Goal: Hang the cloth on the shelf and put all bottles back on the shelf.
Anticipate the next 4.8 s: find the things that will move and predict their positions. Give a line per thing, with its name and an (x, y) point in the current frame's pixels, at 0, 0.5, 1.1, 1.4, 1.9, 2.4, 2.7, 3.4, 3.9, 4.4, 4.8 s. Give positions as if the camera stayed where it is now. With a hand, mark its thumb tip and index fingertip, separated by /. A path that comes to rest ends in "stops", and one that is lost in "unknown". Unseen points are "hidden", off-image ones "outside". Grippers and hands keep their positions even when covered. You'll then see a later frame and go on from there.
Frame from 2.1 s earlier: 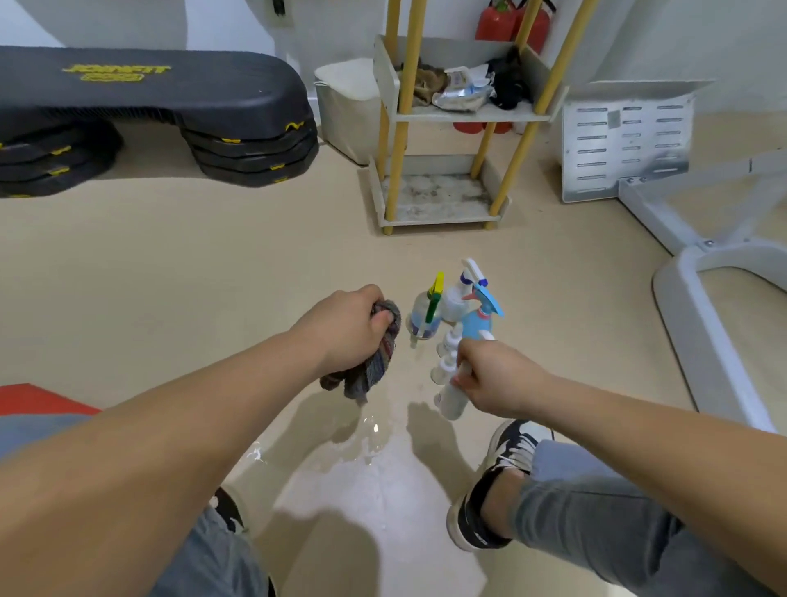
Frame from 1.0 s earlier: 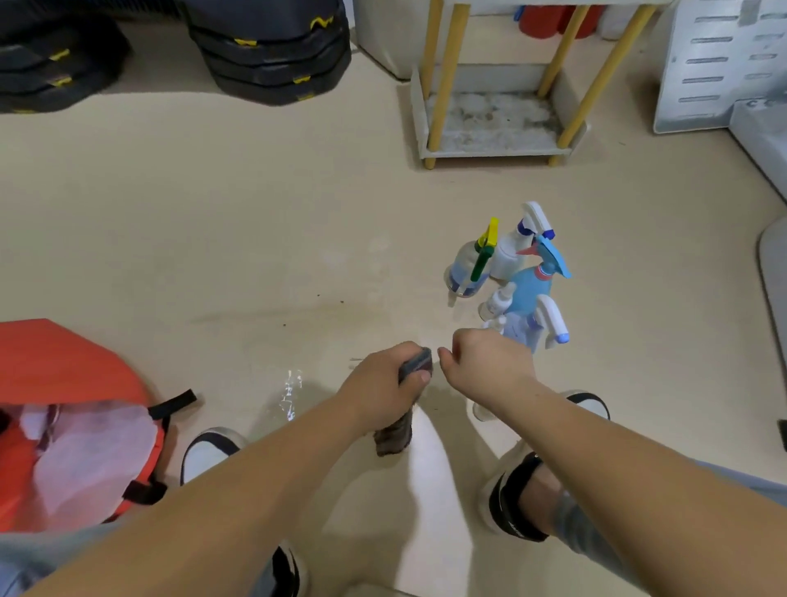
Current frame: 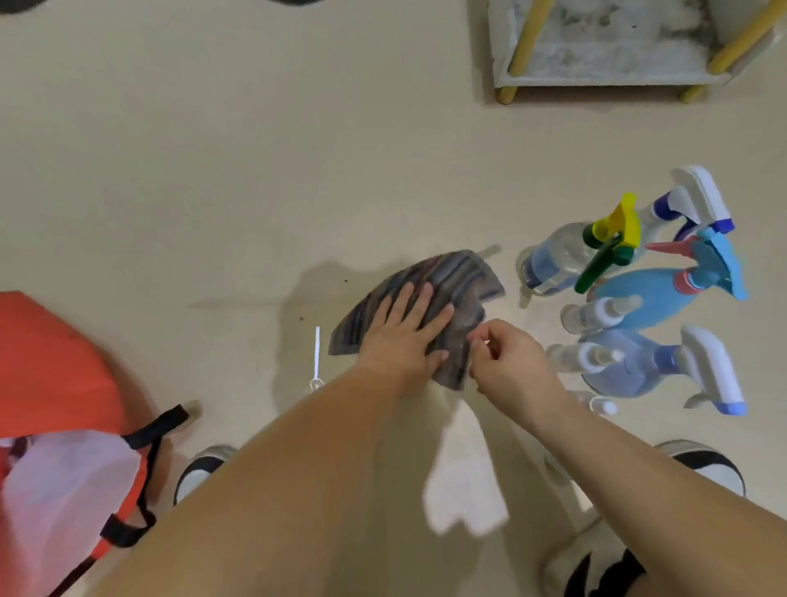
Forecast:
gray striped cloth: (421, 310) (263, 341) (422, 376) (434, 335) (484, 180) outside hidden outside stops
white spray bottle with dark blue collar: (658, 219) (658, 219) (658, 219) (658, 219) (658, 219) (658, 219) (658, 219) (658, 219) (658, 219) (645, 230) (639, 236)
light purple spray bottle: (633, 363) (633, 363) (633, 363) (633, 363) (633, 363) (633, 363) (633, 363) (633, 363) (633, 363) (667, 364) (725, 353)
left hand: (445, 350)/(447, 303) (283, 367)/(246, 340) (385, 387)/(394, 388) (395, 325)/(382, 321) (650, 12)/(591, 19) unknown
right hand: (479, 340)/(470, 349) (356, 371)/(359, 384) (425, 378)/(429, 393) (425, 326)/(415, 353) outside unknown

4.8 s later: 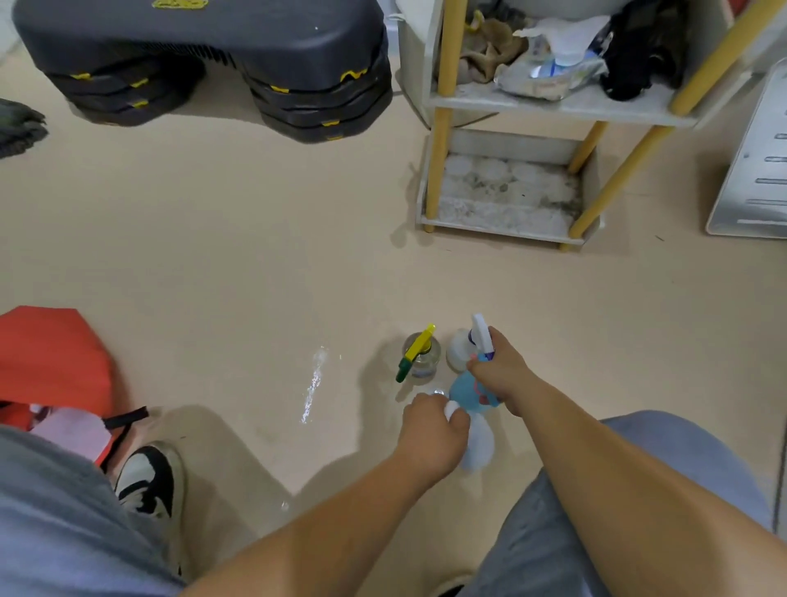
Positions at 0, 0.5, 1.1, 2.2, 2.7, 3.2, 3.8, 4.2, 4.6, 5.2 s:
clear spray bottle with yellow-green trigger: (419, 354) (419, 354) (421, 351) hidden outside outside outside outside stops
white spray bottle with dark blue collar: (466, 348) (468, 343) (478, 346) hidden hidden outside outside outside stops
blue spray bottle with pink collar: (470, 391) (466, 389) (469, 392) hidden hidden outside outside outside outside outside
light purple spray bottle: (472, 439) (376, 397) (378, 402) hidden hidden outside outside outside outside outside
left hand: (458, 412)/(455, 428) (394, 366)/(398, 367) (410, 349)/(406, 353) unknown
right hand: (473, 365)/(472, 344) (473, 364)/(470, 323) (483, 357)/(483, 320) unknown

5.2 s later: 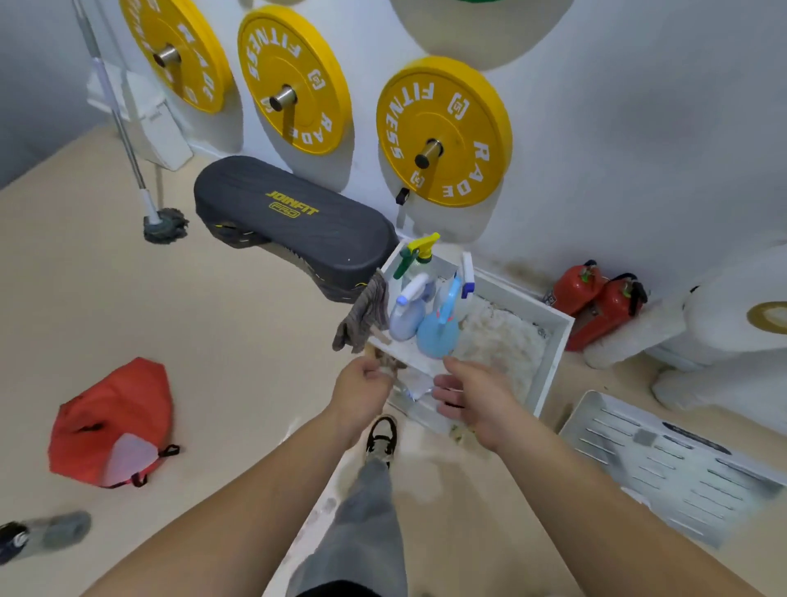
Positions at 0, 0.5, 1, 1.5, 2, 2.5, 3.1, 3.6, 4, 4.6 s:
small white bottle: hidden hidden (242, 595) (242, 595) (285, 559) (283, 535) (293, 540) (283, 538) outside outside
tiny bottle with purple base: hidden hidden (268, 563) (268, 563) (287, 546) (315, 560) (325, 523) (315, 527) outside outside
small white bottle: hidden hidden (307, 525) (307, 525) (307, 525) (307, 525) (301, 534) (299, 541) outside outside
small white bottle: hidden hidden (321, 514) (321, 514) (321, 514) (321, 514) (322, 513) (310, 513) (317, 572) outside
left hand: (387, 381)/(388, 372) (354, 574)/(359, 564) outside outside/(239, 594) (282, 562)/(287, 559) (282, 542)/(280, 547) (292, 542)/(295, 532) (293, 539)/(289, 549) outside outside
right hand: (443, 362)/(442, 371) (403, 525)/(400, 523) outside (256, 596)/outside (284, 552)/(283, 538) (327, 532)/(323, 541) (319, 515)/(317, 513) (307, 517)/(305, 522) (302, 590)/(302, 589) outside

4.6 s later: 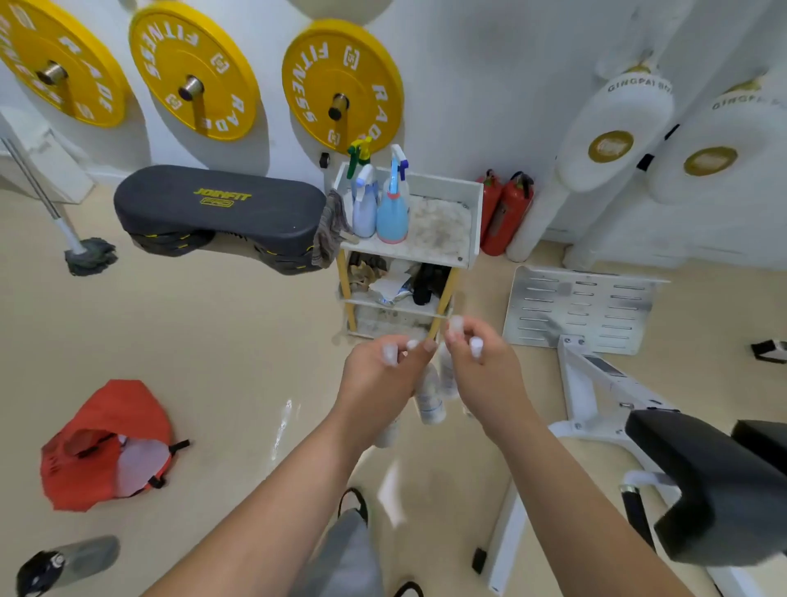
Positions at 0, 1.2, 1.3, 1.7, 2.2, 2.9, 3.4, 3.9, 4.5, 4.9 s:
white spray bottle with dark blue collar: (398, 179) (398, 179) (398, 179) (398, 179) (398, 179) (394, 177) (391, 176) (394, 169) (387, 168) (386, 170)
small white bottle: (387, 400) (439, 173) (440, 173) (439, 176) (435, 194) hidden hidden hidden hidden hidden
tiny bottle with purple base: (475, 352) (476, 171) (475, 172) (472, 187) (468, 190) hidden hidden hidden hidden hidden
small white bottle: (427, 391) (443, 188) (443, 188) (442, 188) (443, 196) stops
small white bottle: (450, 363) (468, 157) (468, 158) (460, 177) (458, 174) (413, 128) stops
left hand: (428, 343)/(428, 385) (445, 169)/(438, 176) (445, 170)/(439, 176) (443, 177)/(445, 177) (443, 186)/(431, 196) (410, 107)/(418, 101) (371, 137)/(369, 139) (356, 143)/(368, 140) (352, 136)/(366, 137) (342, 133)/(363, 136)
right hand: (452, 332)/(448, 344) (467, 165)/(466, 166) (466, 163)/(466, 167) (465, 181)/(460, 182) (458, 183)/(460, 185) (421, 128)/(422, 126) (395, 148)/(397, 151) (412, 135)/(407, 130) (392, 142)/(396, 141) (390, 145)/(387, 145)

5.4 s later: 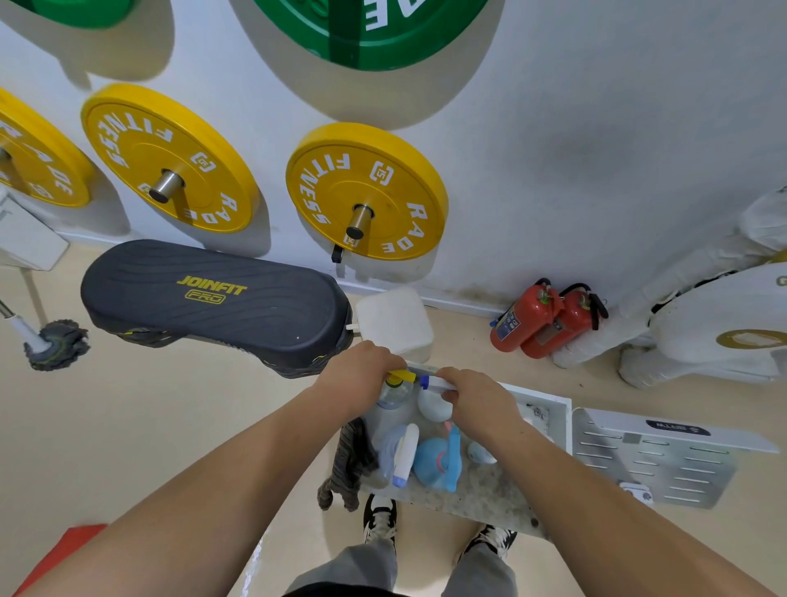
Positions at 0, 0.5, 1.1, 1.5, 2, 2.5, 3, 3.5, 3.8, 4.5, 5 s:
blue spray bottle with pink collar: (437, 460) (437, 460) (449, 465) (447, 465) (435, 448) (433, 449) (432, 449) (430, 450) (447, 448) stops
light purple spray bottle: (397, 454) (397, 454) (400, 453) (402, 440) (391, 437) (391, 438) (395, 439) (395, 438) (385, 430) stops
small white bottle: hidden (474, 419) (474, 419) (474, 419) (474, 419) (474, 419) (474, 419) (474, 419) (500, 421) (546, 424) (549, 407)
left hand: (377, 376)/(403, 365) (373, 385)/(372, 392) (396, 450)/(400, 421) (388, 429)/(408, 417) (379, 425)/(396, 411) (381, 429)/(397, 409) (393, 430)/(403, 410) (393, 429)/(398, 415) (438, 424)/(451, 407) (527, 429)/(534, 411) (524, 372)/(515, 376)
right hand: (453, 391)/(437, 378) (440, 423)/(461, 427) (459, 458)/(456, 430) (453, 458)/(451, 433) (435, 442)/(427, 424) (437, 442)/(432, 426) (435, 442)/(436, 426) (431, 439)/(436, 420) (463, 454)/(463, 423) (552, 444)/(541, 422) (546, 443)/(530, 429)

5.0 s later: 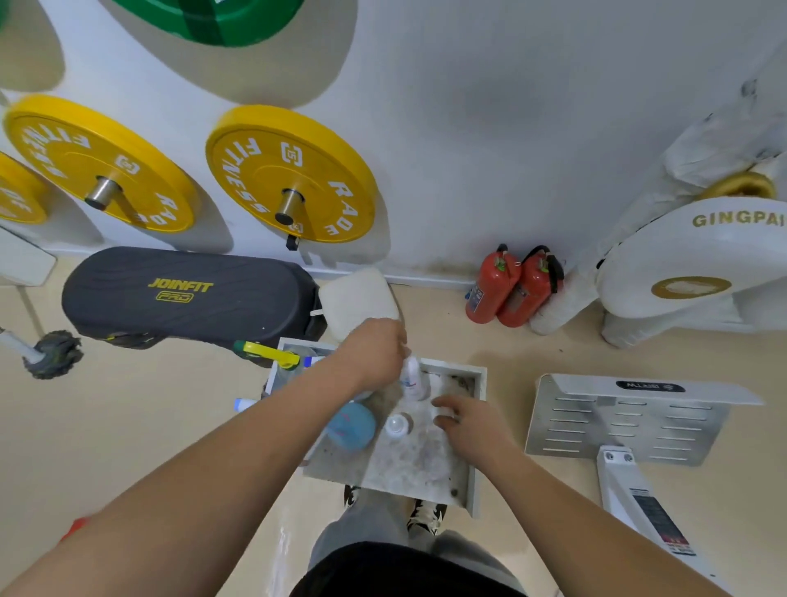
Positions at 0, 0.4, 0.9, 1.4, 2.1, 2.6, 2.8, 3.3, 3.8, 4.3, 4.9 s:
small white bottle: (413, 378) (398, 376) (401, 376) (391, 381) (388, 383) stops
tiny bottle with purple base: (459, 432) (459, 432) (459, 432) (459, 432) (459, 432) (459, 432) (459, 432) (459, 429) (458, 427) (457, 424) (431, 428)
small white bottle: hidden (440, 398) (441, 386) (449, 394) (431, 373) (414, 377) (423, 384) (409, 388) stops
small white bottle: (397, 426) (397, 426) (397, 426) (397, 426) (397, 426) (397, 426) (397, 426) (397, 426) (394, 431) (395, 442) (396, 447)
left hand: (400, 344)/(398, 349) (389, 333)/(365, 354) (401, 348)/(382, 355) (389, 366)/(382, 361) (427, 387)/(436, 351) (395, 366)/(404, 347) (357, 368)/(379, 368) (357, 420)/(362, 421) (388, 429)/(395, 417) (381, 406)/(385, 405) (389, 402)/(367, 417)
right hand: (441, 414)/(431, 400) (450, 367)/(460, 377) (451, 348)/(475, 368) (461, 361)/(481, 382) (440, 334)/(463, 363) (444, 353)/(434, 348) (439, 372)/(425, 364) (425, 388)/(409, 373) (435, 399)/(433, 373) (458, 428)/(452, 430) (428, 426)/(436, 436)

